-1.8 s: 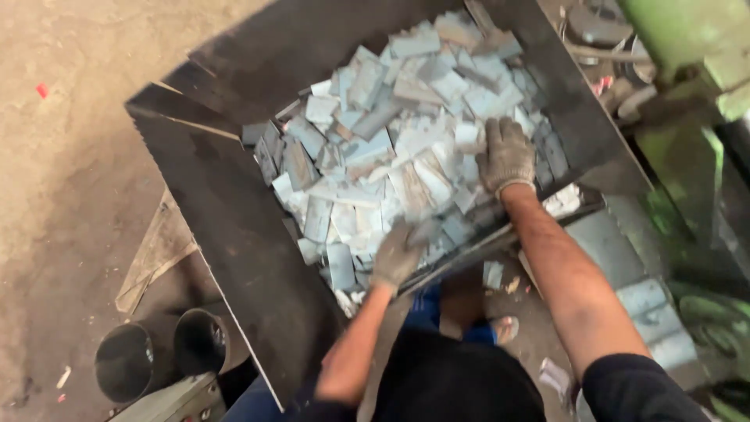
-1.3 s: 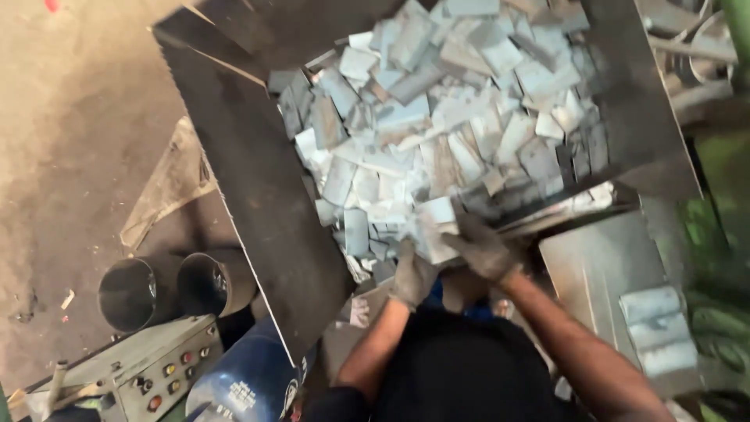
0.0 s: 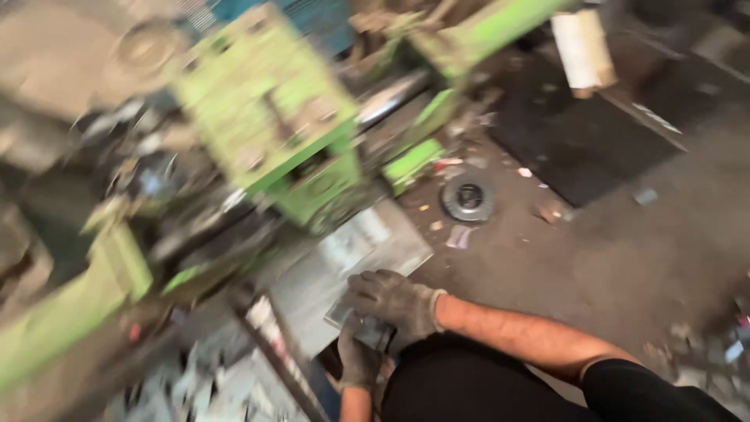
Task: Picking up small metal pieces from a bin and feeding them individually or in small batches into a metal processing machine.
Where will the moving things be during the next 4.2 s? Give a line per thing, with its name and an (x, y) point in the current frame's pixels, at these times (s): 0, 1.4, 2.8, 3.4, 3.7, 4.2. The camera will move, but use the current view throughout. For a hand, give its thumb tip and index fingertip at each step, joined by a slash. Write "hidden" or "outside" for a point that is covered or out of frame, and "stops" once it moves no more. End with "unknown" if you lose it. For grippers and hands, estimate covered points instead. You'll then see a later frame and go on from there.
small stack of metal plates: (361, 322) hidden outside (352, 410) (358, 367) (342, 271)
grey metal plate: hidden hidden (218, 216) (261, 244) (376, 283) (386, 266)
left hand: (351, 318)/(361, 303) (454, 415)/(448, 419) outside/(337, 421) (362, 411)/(349, 401) (368, 366)/(359, 355) (352, 270)/(337, 264)
right hand: (381, 345)/(343, 293) (430, 272)/(413, 271) (212, 234)/(231, 208) (276, 236)/(274, 219) (388, 280)/(384, 268) (399, 265)/(394, 255)

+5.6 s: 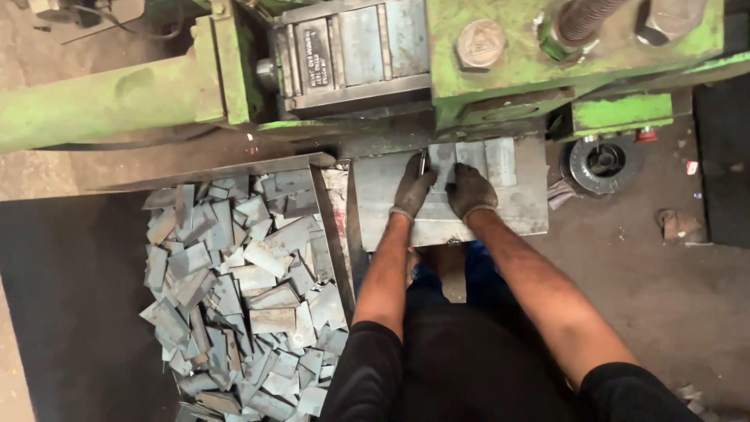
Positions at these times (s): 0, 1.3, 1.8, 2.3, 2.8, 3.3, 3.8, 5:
small stack of metal plates: (423, 163) (380, 292) (393, 258) (420, 172) (411, 166) (411, 164) (412, 179) (400, 212)
grey metal plate: (362, 47) (353, 49) (409, 206) (493, 149) (489, 140) (484, 152) stops
grey metal plate: (407, 39) (407, 39) (407, 39) (407, 39) (407, 39) (407, 39) (407, 39) (509, 178)
left hand: (434, 174)/(425, 154) (398, 300)/(391, 281) (409, 269)/(401, 235) (433, 178)/(423, 160) (426, 172)/(414, 154) (424, 168)/(417, 155) (422, 185)/(415, 167) (412, 222)/(407, 196)
right hand: (449, 188)/(456, 171) (332, 65)/(360, 35) (435, 199)/(429, 178) (481, 161)/(484, 151) (462, 183)/(468, 147) (438, 184)/(428, 156) (419, 181)/(414, 153) (520, 178)/(518, 161)

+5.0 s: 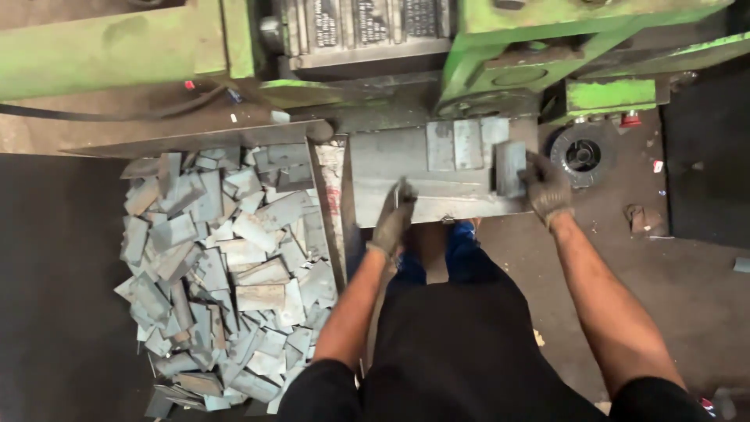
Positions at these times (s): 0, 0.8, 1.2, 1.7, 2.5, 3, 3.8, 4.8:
small stack of metal plates: (397, 196) (409, 152) (438, 193) (386, 207) (364, 25) hidden hidden hidden
grey metal plate: (510, 168) (483, 142) (503, 147) stops
grey metal plate: hidden hidden hidden hidden hidden (460, 21) (449, 6) outside
left hand: (410, 207)/(405, 180) (423, 157)/(410, 141) (435, 202)/(448, 200) (398, 199)/(414, 194) (348, 238)/(372, 222) (363, 227)/(383, 216) (354, 227)/(373, 217) (385, 38)/outside
right hand: (520, 169)/(518, 153) (491, 151)/(499, 131) (458, 227)/(446, 164) (390, 244)/(366, 174) (381, 58)/outside (458, 8)/outside (395, 32)/outside (519, 226)/(526, 202)

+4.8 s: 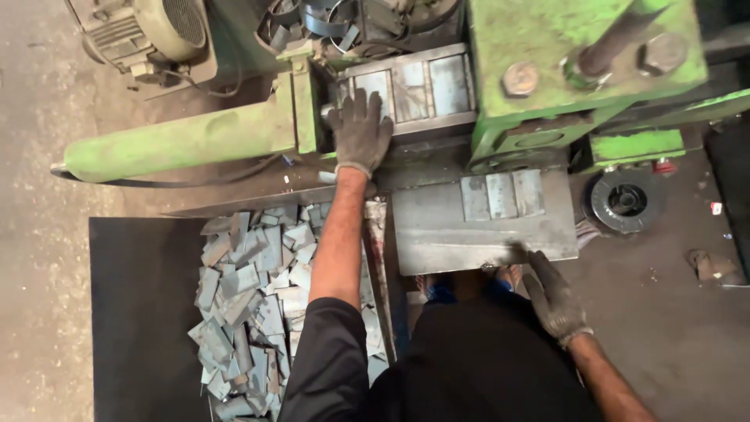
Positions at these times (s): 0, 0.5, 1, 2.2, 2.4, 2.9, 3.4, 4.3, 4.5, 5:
grey metal plate: (449, 84) hidden hidden hidden hidden hidden hidden hidden hidden (577, 62)
small stack of metal plates: hidden hidden hidden hidden (247, 330) (290, 311) (459, 282) (432, 352) (434, 359) (441, 376)
left hand: (389, 123)/(375, 94) (412, 227)/(400, 210) (436, 330)/(429, 324) (284, 354)/(267, 361) (262, 327)/(233, 328) (277, 317)/(287, 302) (455, 281)/(473, 274) (446, 361)/(432, 340) (438, 401)/(424, 384) (458, 388)/(432, 362)
right hand: (529, 278)/(535, 254) (634, 211)/(651, 201) (610, 154)/(598, 144) (294, 308)/(282, 289) (295, 309)/(282, 287) (296, 296)/(302, 281) (476, 331)/(467, 261) (669, 181)/(664, 173) (673, 116)/(666, 109) (571, 75)/(573, 77)

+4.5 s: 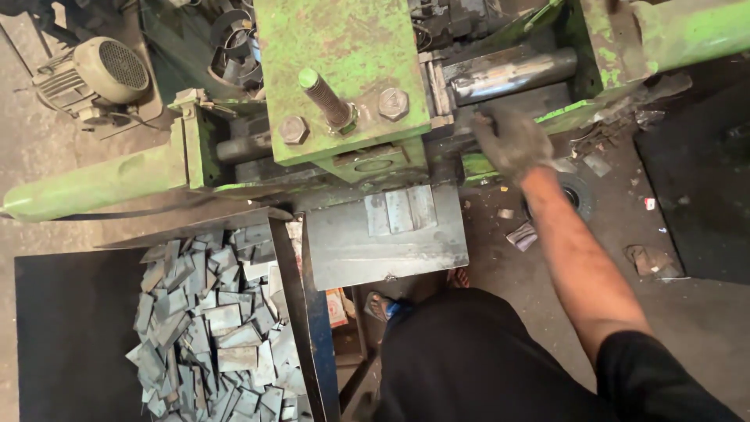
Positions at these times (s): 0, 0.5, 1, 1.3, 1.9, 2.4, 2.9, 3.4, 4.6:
grey metal plate: (262, 124) (262, 124) (262, 124) (262, 124) (262, 124) (262, 124) (262, 124) (449, 108) (378, 220)
grey metal plate: hidden (449, 73) (445, 223) (416, 212) (410, 211) stops
small stack of metal plates: (364, 364) (371, 380) (360, 385) (340, 374) (333, 376) (338, 375) (358, 384) (341, 361) (324, 300)
left hand: (379, 404)/(368, 389) (385, 389)/(365, 367) (373, 386)/(359, 375) (347, 380)/(336, 365) (338, 382)/(334, 366) (347, 379)/(337, 363) (369, 384)/(354, 375) (350, 365)/(338, 354) (329, 305)/(329, 282)
right hand: (470, 123)/(477, 115) (442, 85)/(447, 86) (461, 226)/(460, 211) (425, 218)/(429, 207) (405, 240)/(418, 207) (403, 236)/(416, 205) (445, 106)/(465, 84) (494, 101)/(497, 95) (383, 244)/(388, 224)

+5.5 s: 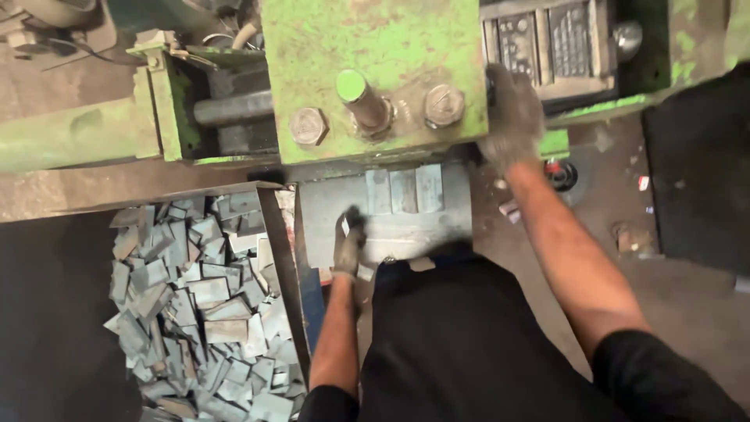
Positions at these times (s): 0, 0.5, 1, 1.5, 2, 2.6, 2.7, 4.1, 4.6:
grey metal plate: (492, 94) (533, 45) (404, 197) (415, 176) (414, 176) (400, 185) stops
small stack of metal plates: (346, 226) (347, 242) (340, 200) (351, 188) (352, 190) (414, 233) (444, 233) (472, 65) (477, 59)
left hand: (359, 228)/(352, 207) (361, 241)/(353, 222) (351, 206)/(348, 185) (359, 195)/(358, 176) (359, 196)/(358, 176) (429, 230)/(435, 227) (460, 230)/(468, 232) (387, 255)/(398, 241) (393, 252)/(402, 238)
right hand: (481, 94)/(490, 68) (534, 68)/(530, 50) (402, 205)/(401, 187) (371, 205)/(380, 184) (371, 207)/(375, 178) (400, 264)/(411, 196) (433, 262)/(445, 194) (476, 99)/(447, 25) (477, 76)/(468, 30)

